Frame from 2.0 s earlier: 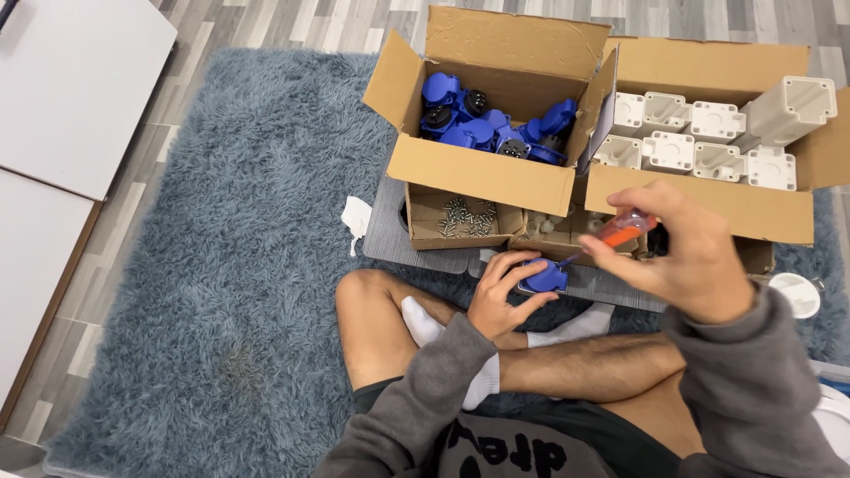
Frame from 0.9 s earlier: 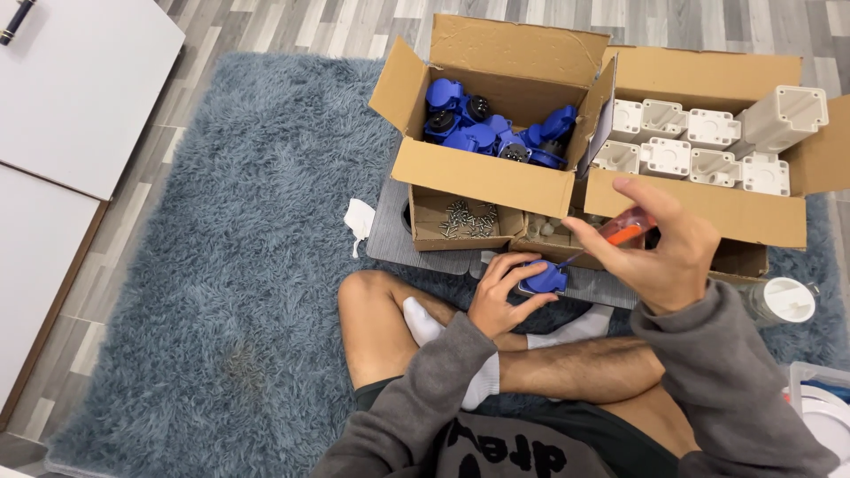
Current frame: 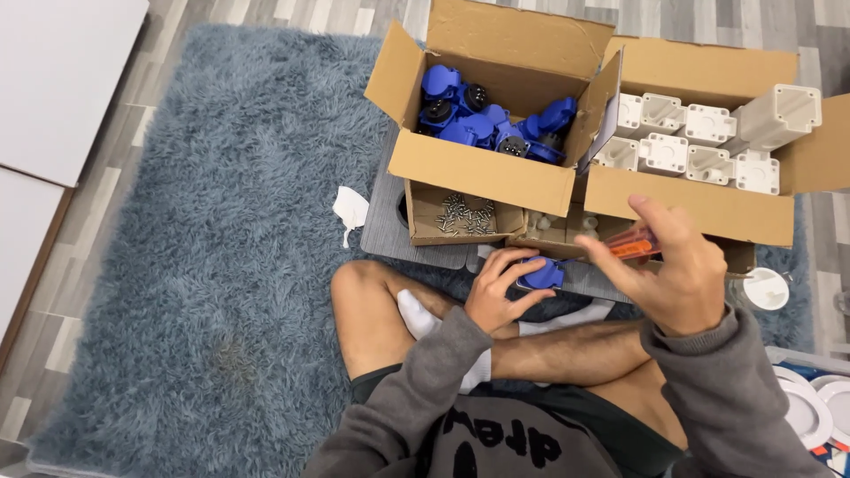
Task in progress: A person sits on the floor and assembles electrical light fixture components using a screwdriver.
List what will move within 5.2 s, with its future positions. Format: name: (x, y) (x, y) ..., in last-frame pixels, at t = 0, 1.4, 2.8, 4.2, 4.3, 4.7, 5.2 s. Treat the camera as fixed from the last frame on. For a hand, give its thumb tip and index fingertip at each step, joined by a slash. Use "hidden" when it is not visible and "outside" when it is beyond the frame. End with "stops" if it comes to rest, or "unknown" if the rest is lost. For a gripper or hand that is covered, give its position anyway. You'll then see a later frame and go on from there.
orange-handled screwdriver: (619, 248) (538, 229) (590, 299) (585, 306) (584, 307) (593, 307) (697, 301)
small metal screw: hidden hidden (468, 263) (459, 275) (459, 275) (466, 281) (495, 276)
left hand: (550, 297)/(544, 263) (551, 295)/(546, 261) (472, 273)/(471, 254) (450, 279)/(453, 270) (450, 277)/(453, 268) (459, 285)/(462, 276) (531, 309)/(523, 275)
right hand: (591, 233)/(643, 192) (535, 237)/(564, 234) (619, 310)/(658, 303) (611, 322)/(650, 309) (608, 324)/(650, 313) (614, 321)/(664, 303) (731, 316)/(771, 281)

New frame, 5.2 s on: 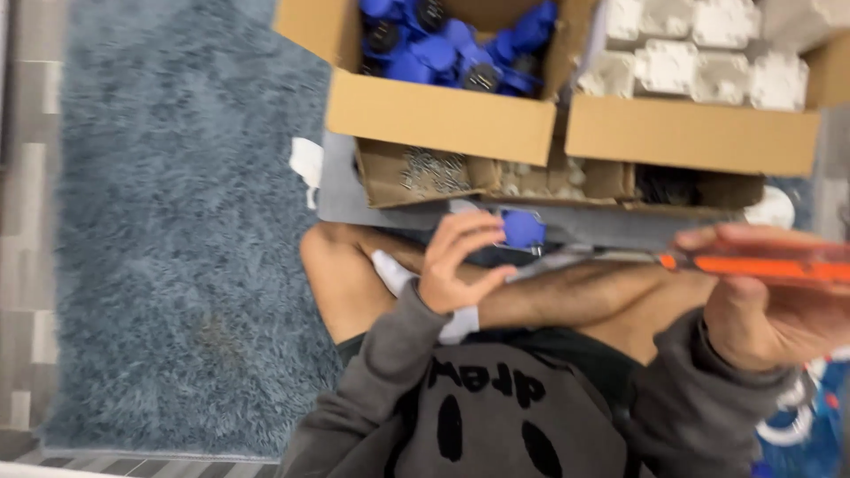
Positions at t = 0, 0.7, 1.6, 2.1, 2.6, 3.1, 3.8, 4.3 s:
orange-handled screwdriver: (704, 262) (654, 251) (610, 243) (603, 244) (606, 250) (603, 247) (606, 254) (595, 254)
small metal screw: (469, 239) (531, 242) (527, 245) hidden hidden hidden hidden hidden
left hand: (513, 267)/(502, 234) (528, 249)/(518, 216) stops
right hand: (742, 280)/(801, 239) (660, 272)/(764, 233) (610, 263)/(668, 205) (598, 255)/(622, 202) (614, 273)/(642, 203) (612, 270)/(624, 203) (560, 232)/(622, 196) (624, 284)/(616, 210)

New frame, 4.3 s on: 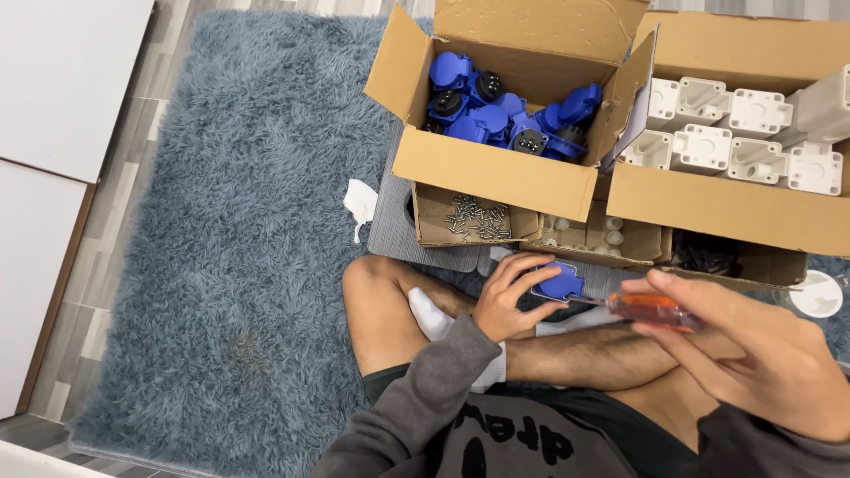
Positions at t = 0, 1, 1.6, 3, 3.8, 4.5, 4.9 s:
orange-handled screwdriver: (634, 307) (631, 306) (631, 308) (635, 307) (584, 252) (601, 242) (635, 271)
left hand: (562, 305)/(557, 268) (563, 305)/(558, 268) (563, 306)/(559, 268) (567, 301)/(560, 268) (573, 304)/(571, 271) outside unknown
right hand: (662, 340)/(656, 267) (637, 336)/(647, 271) (610, 311)/(640, 264) (626, 317)/(673, 275) (589, 268)/(637, 259) (612, 253)/(661, 251) (667, 288)/(725, 290)

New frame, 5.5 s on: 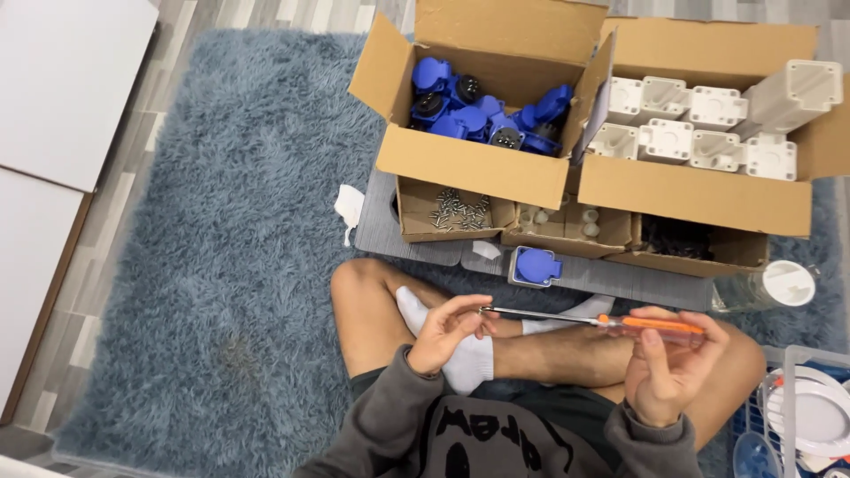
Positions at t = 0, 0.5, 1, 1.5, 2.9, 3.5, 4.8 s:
orange-handled screwdriver: (606, 321) (596, 323) (585, 331) (527, 324) (491, 237) (536, 262) (549, 264)
small metal screw: (483, 309) (480, 312) (483, 336) hidden hidden hidden hidden
left hand: (479, 324)/(488, 299) (475, 321)/(481, 308) (482, 344)/(486, 332) (522, 354)/(519, 304) (510, 249)/(463, 198) (565, 275)/(550, 234) (557, 269)/(573, 236)
right hand: (649, 335)/(688, 316) (634, 336)/(674, 317) (617, 343)/(650, 311) (525, 339)/(539, 296) (537, 286)/(560, 263) stops

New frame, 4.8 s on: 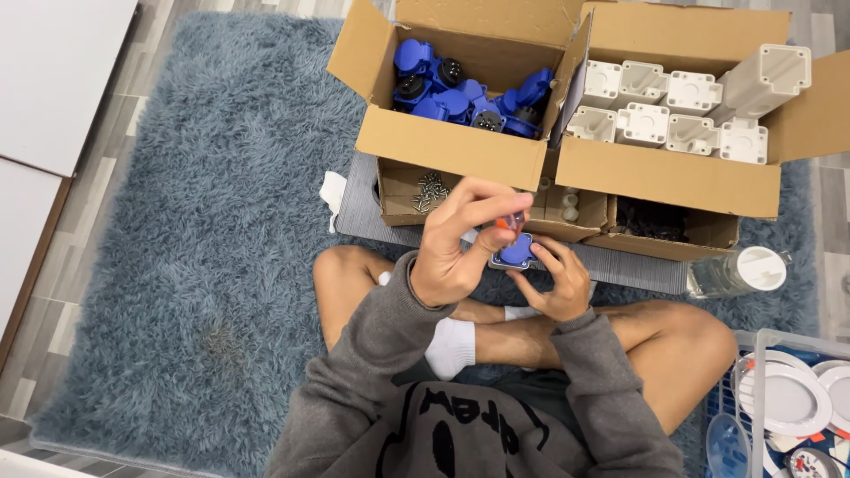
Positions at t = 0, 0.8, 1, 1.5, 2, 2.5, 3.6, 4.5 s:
left hand: (516, 231)/(530, 197) (531, 245)/(527, 189) (524, 232)/(532, 190) (514, 220)/(530, 187) (517, 223)/(531, 186) (528, 230)/(531, 185) (512, 229)/(535, 201) (512, 235)/(535, 197)

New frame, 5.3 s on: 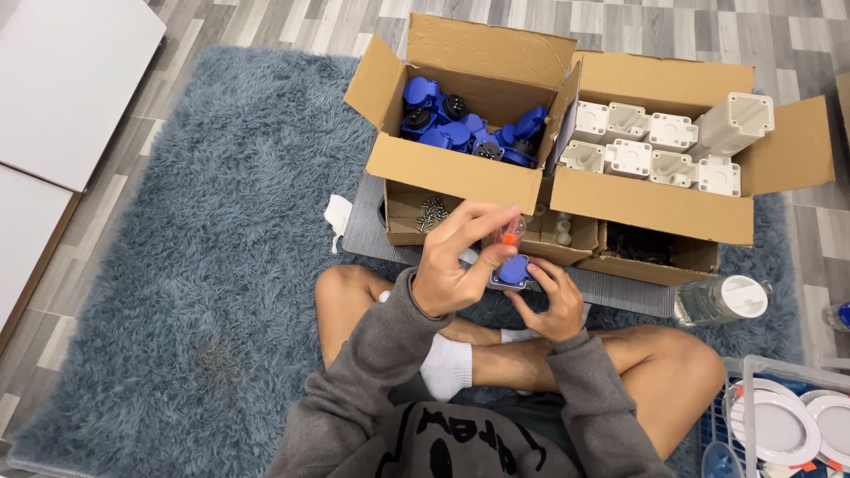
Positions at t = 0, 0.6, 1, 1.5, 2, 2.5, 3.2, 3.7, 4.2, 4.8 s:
orange-handled screwdriver: (509, 238) (507, 237) (507, 245) (513, 243) (507, 233) (512, 248) (512, 246) (508, 249) (432, 225) (417, 199)
left hand: (519, 248)/(521, 209) (516, 249)/(524, 209) (526, 257)/(523, 213) (508, 245)/(523, 207) (523, 253)/(511, 198) (514, 259)/(525, 210) (524, 261)/(524, 214) (527, 266)/(527, 214) (462, 240)/(412, 190) (434, 202)/(394, 180)

